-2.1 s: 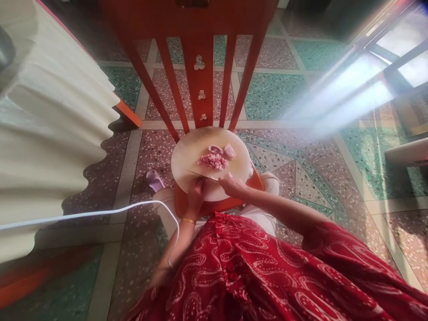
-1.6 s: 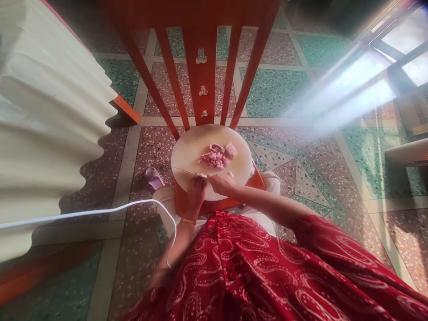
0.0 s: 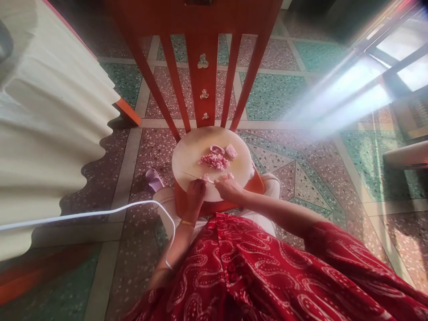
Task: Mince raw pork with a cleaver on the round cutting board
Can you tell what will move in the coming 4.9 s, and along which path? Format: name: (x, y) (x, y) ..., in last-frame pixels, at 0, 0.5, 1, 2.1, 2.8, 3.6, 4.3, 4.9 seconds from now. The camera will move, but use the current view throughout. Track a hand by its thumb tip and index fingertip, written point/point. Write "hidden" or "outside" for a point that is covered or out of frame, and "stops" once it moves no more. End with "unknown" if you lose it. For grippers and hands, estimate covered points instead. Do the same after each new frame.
cleaver: (200, 178) (207, 177) (188, 173) (210, 178) (214, 174) (214, 172) (210, 176) (190, 174)
right hand: (219, 187)/(215, 185) (229, 188)/(224, 183) (207, 183)/(204, 182) (232, 190)/(229, 188) (236, 189)/(231, 186) (231, 185)/(226, 181) (226, 188)/(223, 185) (212, 185)/(209, 182)

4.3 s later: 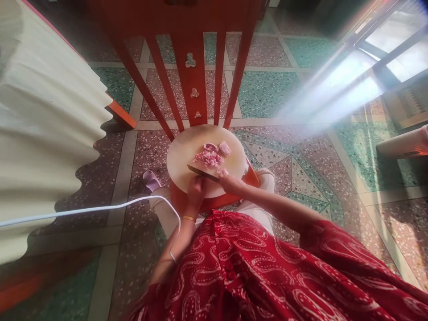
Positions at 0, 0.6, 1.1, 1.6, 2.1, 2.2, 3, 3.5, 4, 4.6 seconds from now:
cleaver: (204, 173) (184, 172) (202, 175) (202, 173) (184, 171) (186, 172) (194, 175) (193, 176) (211, 165) (223, 163)
small slice of raw pork: hidden (196, 175) hidden hidden (197, 175) (199, 176) (205, 177) (204, 177) (205, 172) hidden
left hand: (205, 181)/(205, 178) (205, 182)/(205, 179) (207, 182)/(205, 177) (203, 182)/(204, 179) (202, 183)/(204, 181) (202, 183)/(204, 182) (202, 185)/(205, 182) (201, 185)/(204, 182) (201, 175)/(203, 172) (211, 145)/(215, 144)
right hand: (220, 184)/(217, 181) (206, 182)/(204, 179) (222, 187)/(220, 185) (218, 183)/(213, 176) (208, 182)/(204, 179) (209, 182)/(205, 179) (213, 184)/(209, 180) (213, 186)/(208, 182) (227, 177)/(226, 175) (237, 167)/(237, 169)

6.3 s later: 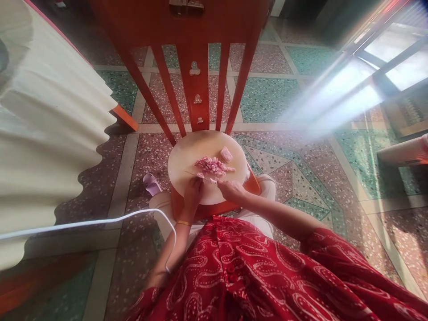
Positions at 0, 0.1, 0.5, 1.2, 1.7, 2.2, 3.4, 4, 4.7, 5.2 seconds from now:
cleaver: (201, 177) (200, 176) (202, 173) (197, 175) (185, 170) (203, 179) hidden (183, 174) (183, 174) (200, 182)
right hand: (224, 188)/(216, 181) (219, 186)/(214, 181) (217, 183)/(210, 175) (213, 182)/(205, 174) (207, 182)/(203, 181) (222, 190)/(217, 185) unknown

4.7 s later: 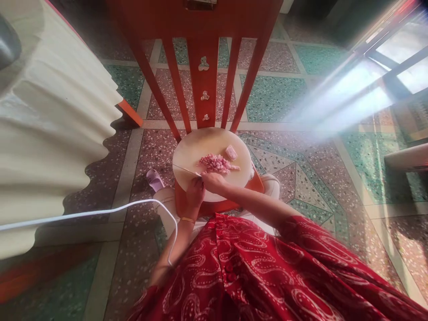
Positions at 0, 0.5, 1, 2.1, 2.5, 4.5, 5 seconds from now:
cleaver: (188, 170) (205, 179) hidden (201, 180) (204, 179) (201, 182) (192, 178)
right hand: (209, 183)/(206, 180) (225, 191)/(220, 185) unknown

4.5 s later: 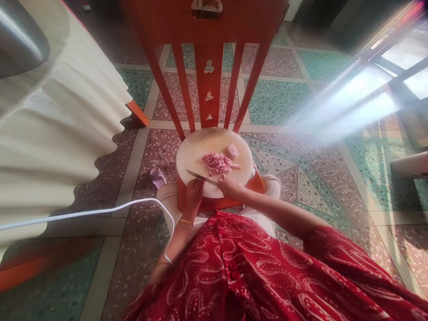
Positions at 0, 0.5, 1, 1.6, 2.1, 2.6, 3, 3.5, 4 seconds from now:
cleaver: (203, 178) (194, 174) (202, 177) (213, 167) (208, 174) (212, 171) (215, 168) (193, 170) (208, 178)
right hand: (224, 189)/(219, 186) (214, 184)/(210, 181) (219, 190)/(215, 187) (230, 182)/(224, 175) (224, 186)/(217, 178) unknown

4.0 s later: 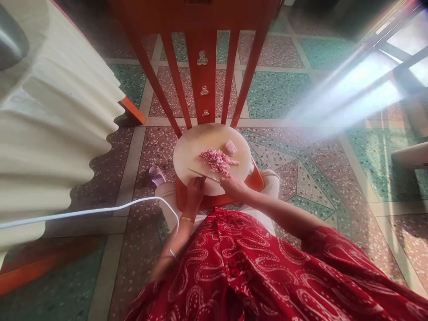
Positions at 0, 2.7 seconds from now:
cleaver: (205, 176) (214, 166)
right hand: (224, 186)/(221, 185) (232, 179)/(228, 178)

